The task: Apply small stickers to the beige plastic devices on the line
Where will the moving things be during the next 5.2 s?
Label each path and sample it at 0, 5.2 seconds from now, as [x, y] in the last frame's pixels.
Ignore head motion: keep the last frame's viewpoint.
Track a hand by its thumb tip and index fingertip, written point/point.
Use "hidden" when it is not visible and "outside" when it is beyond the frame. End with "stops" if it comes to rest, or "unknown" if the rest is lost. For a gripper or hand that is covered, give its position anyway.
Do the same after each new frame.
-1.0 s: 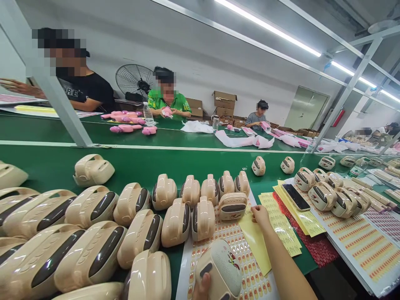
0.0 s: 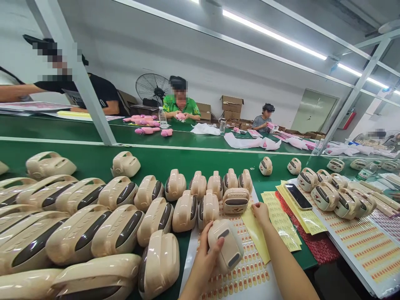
left hand: [218, 234]/[213, 222] outside/[196, 281]
right hand: [251, 201]/[252, 201] [271, 282]/[271, 289]

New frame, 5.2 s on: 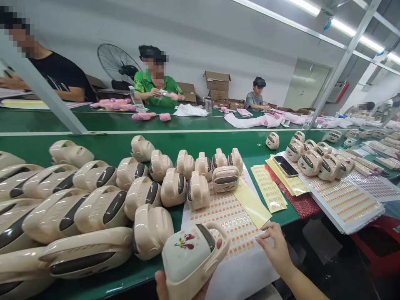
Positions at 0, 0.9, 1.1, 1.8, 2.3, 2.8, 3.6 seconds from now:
beige plastic device with handle: [193, 258] [202, 243] [203, 244] [195, 245] [200, 249] [212, 249] [214, 256]
left hand: [156, 273]/[186, 240] [182, 249]/[199, 228] [182, 250]/[201, 231] [175, 247]/[200, 228] [180, 250]/[201, 232] [218, 276]/[194, 226] [216, 276]/[207, 231]
right hand: [259, 235]/[259, 241] [221, 239]/[223, 247] [217, 239]/[227, 217] [262, 241]/[255, 238] [222, 254]/[216, 243] [230, 230]/[230, 232] [221, 240]/[218, 244]

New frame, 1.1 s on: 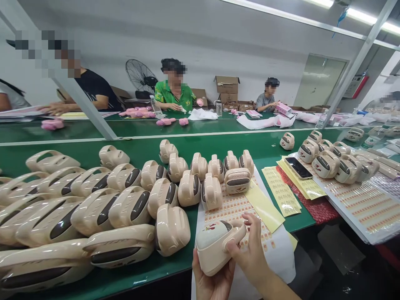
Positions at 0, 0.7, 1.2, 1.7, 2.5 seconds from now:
beige plastic device with handle: [217, 245] [210, 245] [215, 250] [226, 251] [228, 258]
left hand: [198, 250]/[215, 232] [192, 247]/[214, 229] [196, 250]/[215, 233] [232, 278]/[208, 227] [230, 278]/[221, 233]
right hand: [231, 242]/[239, 220] [275, 245]/[268, 242] [236, 257]/[230, 246] [244, 233]/[243, 235] [235, 243]/[232, 247]

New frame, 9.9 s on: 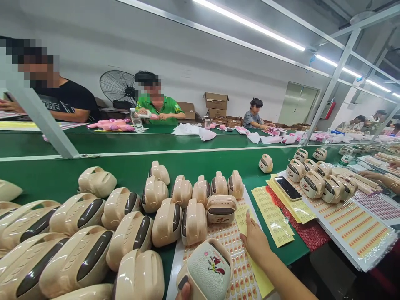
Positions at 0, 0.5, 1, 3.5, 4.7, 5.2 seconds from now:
beige plastic device with handle: hidden hidden [209, 274] [248, 179] stops
beige plastic device with handle: [159, 173] [159, 173] [159, 173] [159, 173] [224, 227] [217, 244]
right hand: [243, 234]/[246, 214] [248, 212]/[248, 215] [243, 214]/[246, 220] [249, 172]/[255, 166] [239, 213]/[242, 189] [242, 218]/[244, 220]

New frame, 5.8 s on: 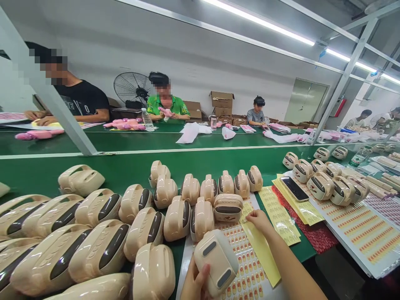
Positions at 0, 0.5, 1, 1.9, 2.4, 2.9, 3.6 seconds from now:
beige plastic device with handle: [216, 261] [220, 257] [222, 256] [217, 259] [261, 221] [265, 176] [265, 174]
beige plastic device with handle: [159, 172] [159, 172] [159, 172] [159, 172] [159, 172] [159, 172] [193, 161]
left hand: [207, 256]/[205, 245] [213, 255]/[209, 244] [215, 251]/[210, 240] [207, 250]/[210, 241] unknown
right hand: [247, 217]/[247, 221] [246, 218]/[245, 220] [244, 217]/[249, 222] [240, 235]/[239, 237] [279, 209]/[280, 201] [267, 169]/[273, 164] [276, 179]/[282, 168]

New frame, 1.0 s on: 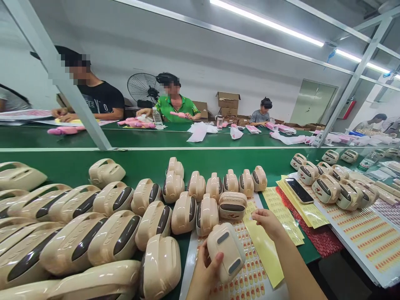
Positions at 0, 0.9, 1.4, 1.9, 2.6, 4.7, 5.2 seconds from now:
beige plastic device with handle: [226, 252] [221, 254] [264, 220] [270, 176] stops
beige plastic device with handle: [175, 169] [175, 169] [175, 169] [175, 169] [195, 164] hidden hidden
right hand: [248, 215]/[252, 220] [244, 233]/[242, 235] [283, 210]/[284, 201] [272, 170]/[278, 165] [281, 179]/[287, 169] [252, 206]/[252, 208] [253, 205]/[253, 206]

